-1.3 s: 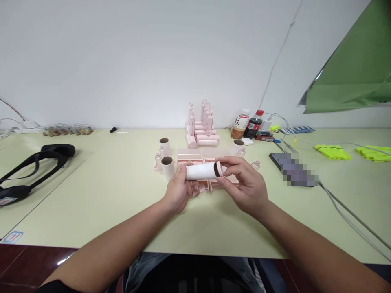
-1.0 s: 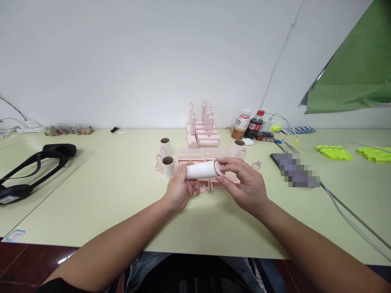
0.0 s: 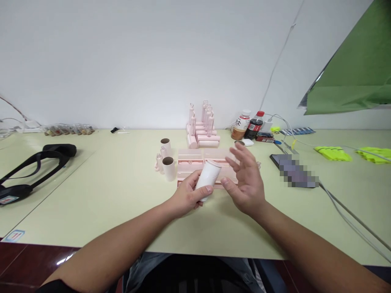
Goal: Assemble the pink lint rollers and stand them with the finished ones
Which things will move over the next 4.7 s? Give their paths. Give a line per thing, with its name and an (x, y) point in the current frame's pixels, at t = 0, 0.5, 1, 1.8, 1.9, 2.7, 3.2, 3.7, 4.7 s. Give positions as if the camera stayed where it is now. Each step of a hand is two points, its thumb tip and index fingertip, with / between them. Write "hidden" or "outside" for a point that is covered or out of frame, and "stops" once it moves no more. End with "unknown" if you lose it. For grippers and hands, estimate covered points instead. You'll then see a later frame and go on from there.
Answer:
white lint paper roll: (207, 180) (200, 180) (200, 183) (199, 178) (201, 180) (208, 187) (205, 190) (204, 195) (202, 187)
round pink end cap: (213, 163) (204, 161) (206, 163) (204, 159) (207, 162) (215, 172) (221, 182) (215, 196) (212, 185)
pink roller frame: (220, 185) (220, 185) (230, 195) (218, 204) (214, 202) (218, 200) (221, 193) (226, 189) (218, 183)
left hand: (214, 186)/(212, 176) (203, 183)/(194, 156) (202, 185)/(199, 159) (202, 181)/(197, 158) (203, 183)/(201, 161) (214, 203)/(209, 167) (200, 202)/(219, 174) (216, 214)/(215, 185) (212, 197)/(205, 176)
right hand: (223, 179)/(233, 152) (227, 171)/(222, 168) (225, 195)/(219, 195) (224, 185)/(233, 185) (223, 184)/(233, 184) (220, 180)/(217, 182) (223, 182)/(219, 188) (215, 207)/(218, 199) (211, 196)/(207, 186)

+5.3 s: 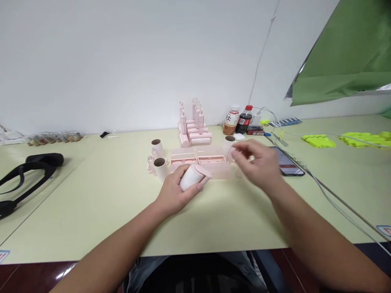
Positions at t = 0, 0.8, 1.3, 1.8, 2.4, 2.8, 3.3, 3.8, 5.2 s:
white lint paper roll: (191, 177) (184, 178) (185, 180) (184, 182) (186, 184) (183, 182) (178, 179) stops
pink roller frame: (201, 174) (192, 181) (194, 181) (193, 183) (196, 184) (194, 182) (188, 177) stops
clear pink handle tube: (241, 162) (236, 160) (211, 178) (209, 179) (212, 182) (216, 181) (210, 173) (211, 174) (210, 178)
pink heart-loop handle cap: (247, 168) (247, 168) (247, 168) (247, 168) (247, 168) (246, 169) (246, 170) (235, 171) (232, 177)
left hand: (202, 185)/(197, 168) (193, 174)/(190, 165) (193, 176)/(191, 164) (194, 178)/(188, 169) (198, 183)/(191, 169) (197, 180)/(190, 167) (190, 173)/(186, 165) (191, 174)/(189, 165) (193, 174)/(184, 165)
right hand: (232, 154)/(231, 150) (232, 164)/(232, 164) (211, 181)/(206, 180) (210, 180)/(207, 176) (206, 181)/(204, 179) (229, 154)/(232, 160) (244, 170)/(251, 169) (236, 168)/(244, 174) (227, 161)/(226, 180)

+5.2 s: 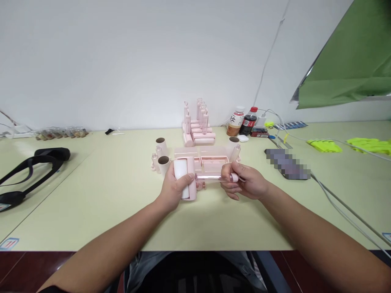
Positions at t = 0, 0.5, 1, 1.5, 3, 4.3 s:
white lint paper roll: (181, 178) (182, 178) (171, 171) (222, 171) (219, 166) (215, 160)
pink roller frame: (191, 178) (193, 178) (183, 180) (217, 184) (215, 178) (212, 169)
clear pink handle tube: (213, 177) (214, 174) (200, 183) (203, 192) (202, 190) (199, 188)
pink heart-loop handle cap: (236, 177) (234, 173) (214, 191) hidden hidden (186, 211)
translucent roller cover: (214, 171) hidden hidden hidden (221, 161) (216, 157)
left hand: (196, 173)/(188, 164) (182, 166)/(198, 166) (206, 191)/(207, 180) (212, 204)/(203, 201) (213, 197)/(199, 196) (204, 180)/(208, 187)
right hand: (230, 162)/(228, 181) (229, 161)/(221, 171) (212, 169)/(212, 177) (218, 182)/(213, 173) (229, 168)/(220, 151) (226, 162)/(218, 154)

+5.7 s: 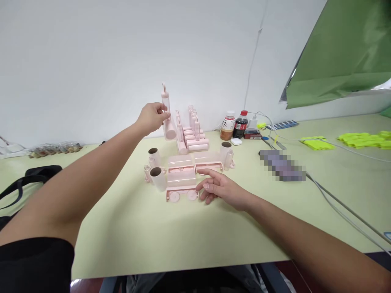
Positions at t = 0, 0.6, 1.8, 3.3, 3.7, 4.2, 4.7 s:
white lint paper roll: (169, 130) (172, 138) (173, 138) hidden (156, 135) stops
pink roller frame: (170, 132) (173, 138) (173, 138) hidden (156, 134) stops
clear pink handle tube: (166, 108) (173, 125) (171, 126) hidden (154, 122) (153, 124) (151, 126)
pink heart-loop handle cap: (164, 90) (175, 114) (170, 117) hidden hidden hidden (148, 117)
translucent roller cover: (169, 133) (172, 140) (173, 140) hidden (157, 138) stops
left hand: (170, 116)/(169, 114) (175, 130)/(173, 126) (171, 135)/(170, 130) unknown
right hand: (203, 186)/(198, 173) (204, 190)/(199, 182) (201, 194)/(196, 188) (205, 189)/(201, 185) (205, 189)/(201, 186) (203, 190)/(199, 186) (208, 179)/(213, 185)

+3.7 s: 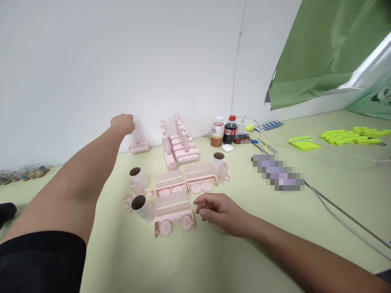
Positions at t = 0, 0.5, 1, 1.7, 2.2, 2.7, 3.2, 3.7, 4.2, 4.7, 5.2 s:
clear pink handle tube: (134, 133) (132, 136) (128, 142) stops
white lint paper roll: (144, 208) (144, 208) (144, 208) (144, 207) (158, 188) (217, 188) (213, 204) (211, 218) (211, 230) (211, 235) (212, 238)
round pink end cap: (186, 222) (186, 222) (186, 222) (186, 222) (186, 222) (189, 232) (194, 244) (175, 211) (178, 216) (183, 220) (193, 226)
left hand: (135, 125)/(131, 120) (139, 127)/(141, 128) (168, 177)/(170, 182) (145, 203)/(144, 202) (141, 203)/(137, 212) (188, 233)/(186, 229) (194, 246)/(192, 251) (174, 205)/(180, 198) (171, 215)/(185, 202) (187, 230)/(176, 223) (196, 235)/(195, 215)
right hand: (199, 213)/(194, 208) (197, 214)/(193, 207) (202, 199)/(207, 205) (207, 190)/(211, 193) (203, 208)/(199, 194) (212, 197)/(206, 186) (210, 209)/(206, 196) (208, 232)/(205, 216) (208, 252)/(197, 230) (209, 259)/(198, 235) (208, 265)/(194, 240)

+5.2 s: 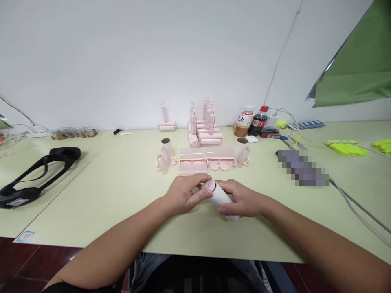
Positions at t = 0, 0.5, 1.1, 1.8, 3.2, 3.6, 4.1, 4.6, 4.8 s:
white lint paper roll: (222, 200) (222, 198) (225, 191) (225, 189) (230, 178) (232, 175) (223, 171) (220, 178) (221, 184)
round pink end cap: (209, 186) (211, 184) (217, 174) (216, 171) (226, 158) (232, 156) hidden hidden hidden
round pink end cap: hidden hidden hidden hidden (207, 185) (207, 187) (204, 175) stops
left hand: (210, 192)/(211, 182) (213, 199)/(207, 166) (186, 190)/(180, 198) (187, 200)/(184, 200) (209, 187)/(213, 184) (213, 194)/(198, 187) (210, 184)/(201, 169) stops
right hand: (218, 213)/(207, 198) (218, 210)/(208, 197) (221, 197)/(222, 190) (220, 193)/(210, 166) (226, 175)/(222, 160) (228, 163)/(228, 162) (229, 164)/(229, 162) (225, 176)/(220, 173) (224, 186)/(211, 179)

